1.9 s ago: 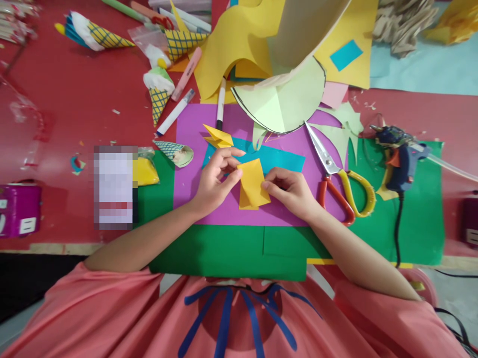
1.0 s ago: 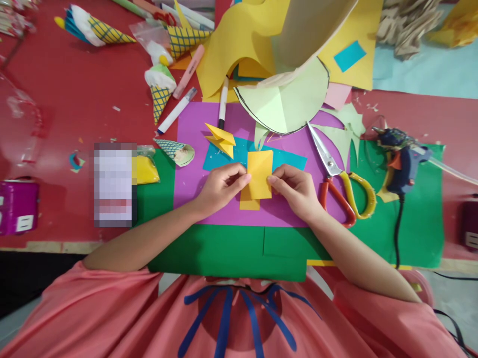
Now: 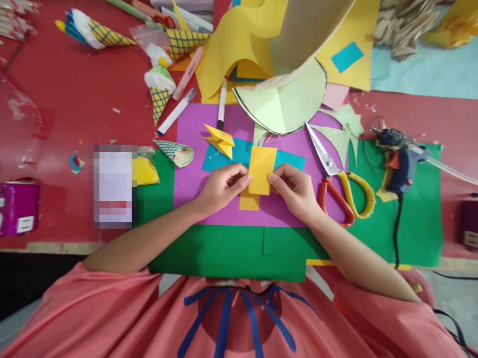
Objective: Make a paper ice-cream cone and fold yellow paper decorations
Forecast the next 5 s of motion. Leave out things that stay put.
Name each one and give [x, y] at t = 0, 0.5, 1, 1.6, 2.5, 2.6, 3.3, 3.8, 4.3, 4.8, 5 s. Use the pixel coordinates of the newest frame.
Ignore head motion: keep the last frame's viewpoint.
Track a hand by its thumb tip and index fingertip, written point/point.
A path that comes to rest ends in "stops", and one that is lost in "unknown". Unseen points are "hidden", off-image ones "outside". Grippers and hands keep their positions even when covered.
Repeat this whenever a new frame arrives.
yellow origami paper: [262, 171] [264, 168] [266, 165] [268, 163] [262, 168] [263, 168] [258, 179] [264, 182] [253, 175] [262, 168] [262, 167]
left hand: [256, 179]/[243, 185] [257, 180]/[244, 185] [255, 180]/[244, 186] [253, 179]/[245, 186] [253, 173]/[245, 182] [254, 174]/[245, 182] [247, 180]/[249, 168] [244, 175]/[246, 193] [244, 167]/[242, 164] [241, 177]/[253, 166] [242, 175]/[252, 168]
right hand: [267, 174]/[273, 185] [269, 172]/[273, 182] [273, 169]/[276, 179] [274, 167]/[277, 178] [268, 173]/[269, 179] [267, 175]/[268, 180] [262, 180]/[271, 189] [271, 175]/[273, 186] [267, 177]/[273, 158] [278, 168]/[274, 168] [279, 166]/[274, 166]

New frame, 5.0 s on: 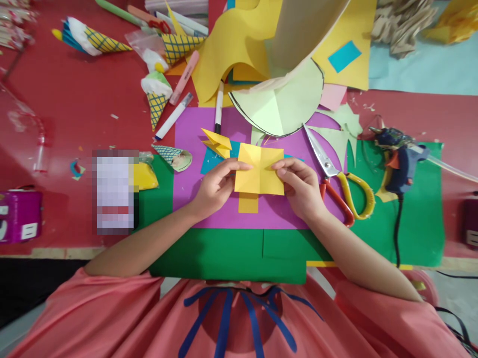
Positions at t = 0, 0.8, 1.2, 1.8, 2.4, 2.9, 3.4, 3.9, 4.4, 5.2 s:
yellow origami paper: [260, 170] [255, 167] [257, 171] [256, 184] [256, 188] [256, 188] [256, 189] [257, 192] stops
left hand: [239, 179]/[249, 171] [249, 184]/[243, 177] [249, 180]/[240, 181] [248, 184]/[251, 171] [250, 186]/[254, 176] [251, 185]/[254, 178] [251, 186]/[257, 178] [252, 188]/[259, 180] [249, 188]/[255, 175] [249, 186]/[258, 180]
right hand: [277, 169]/[272, 169] [263, 189]/[267, 177] [265, 181]/[271, 185] [258, 186]/[260, 169] [260, 181]/[260, 183] [260, 181]/[260, 184] stops

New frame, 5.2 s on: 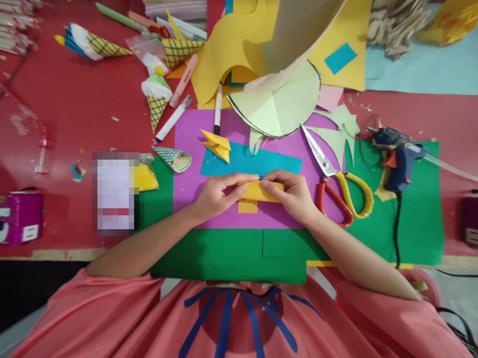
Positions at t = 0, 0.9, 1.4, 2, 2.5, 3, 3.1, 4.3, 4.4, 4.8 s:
yellow origami paper: [258, 191] [251, 198] [254, 181] [253, 184] [251, 187] [249, 191] [249, 191] [261, 172] stops
left hand: [248, 186]/[258, 179] [246, 183]/[244, 168] [249, 183]/[245, 158] [247, 180]/[243, 158] [246, 181]/[242, 156] [239, 170]/[235, 154] [238, 169]/[235, 153] [248, 183]/[237, 192] stops
right hand: [260, 181]/[259, 187] [256, 194]/[258, 199] [260, 182]/[265, 189] [259, 183]/[265, 192] [258, 185]/[263, 194] [256, 191]/[261, 198] [255, 191]/[261, 198] [268, 175]/[271, 182] stops

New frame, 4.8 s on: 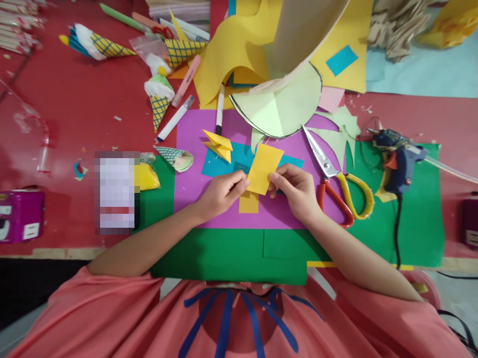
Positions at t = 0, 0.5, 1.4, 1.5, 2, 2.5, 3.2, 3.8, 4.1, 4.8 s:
yellow origami paper: [264, 169] [269, 176] [257, 180] [259, 178] [265, 180] [260, 179] [256, 190] [269, 185] [270, 190] [263, 199]
left hand: [249, 180]/[236, 192] [255, 187]/[242, 196] [248, 186]/[246, 192] [249, 184]/[248, 190] [253, 188]/[257, 182] [249, 184]/[253, 177] [249, 184]/[247, 179] [251, 189]/[262, 177] [248, 189]/[263, 186] [251, 189]/[248, 192]
right hand: [270, 173]/[271, 182] [266, 180]/[267, 187] [261, 183]/[269, 199] [264, 181]/[266, 194] [261, 184]/[260, 184] [271, 173]/[268, 181] [258, 188]/[258, 188] [267, 179]/[269, 185] [267, 182]/[270, 184] [262, 196]/[254, 194]

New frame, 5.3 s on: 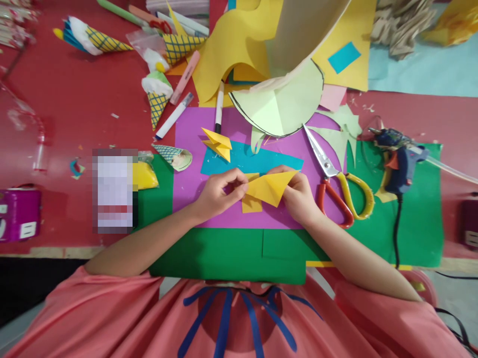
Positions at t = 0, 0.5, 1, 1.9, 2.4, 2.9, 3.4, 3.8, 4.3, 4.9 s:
yellow origami paper: [269, 187] [274, 184] [275, 177] [269, 183] [267, 191] [271, 186] [273, 178] stops
left hand: [248, 186]/[243, 191] [249, 193]/[244, 200] [265, 180]/[254, 188] [261, 180]/[253, 191] [264, 184]/[252, 194] [258, 172]/[261, 186] [265, 174]/[266, 175] [260, 169]/[265, 171] [263, 170]/[267, 171] [263, 172]/[267, 172]
right hand: [267, 181]/[268, 182] [270, 179]/[269, 179] [273, 174]/[268, 173] [268, 178]/[266, 177] [268, 187]/[264, 176] [271, 180]/[273, 175] [274, 173]/[279, 169] stops

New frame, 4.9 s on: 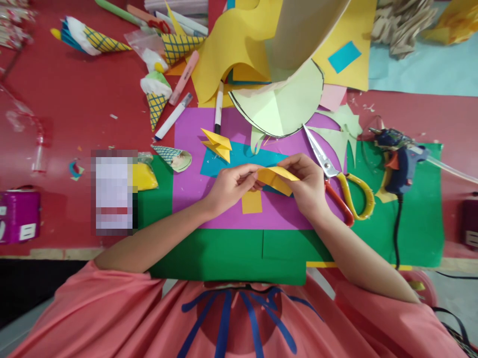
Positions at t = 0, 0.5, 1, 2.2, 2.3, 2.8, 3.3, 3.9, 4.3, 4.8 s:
yellow origami paper: [276, 178] [274, 177] [274, 176] [275, 177] [275, 178] [276, 184] [269, 191] stops
left hand: [263, 173]/[267, 172] [261, 172]/[266, 169] [260, 171]/[267, 168] [260, 172]/[264, 172] [260, 175]/[264, 170] [256, 176]/[264, 176] [252, 178]/[265, 183] [254, 173]/[254, 181] [253, 171]/[254, 183] [259, 174]/[257, 171]
right hand: [275, 175]/[281, 168] [271, 177]/[277, 161] [269, 178]/[274, 161] [273, 176]/[272, 169] [273, 178]/[271, 171] [273, 180]/[265, 171] [272, 178]/[267, 174] [266, 181]/[263, 174] [265, 183]/[257, 177] [265, 183]/[261, 176]

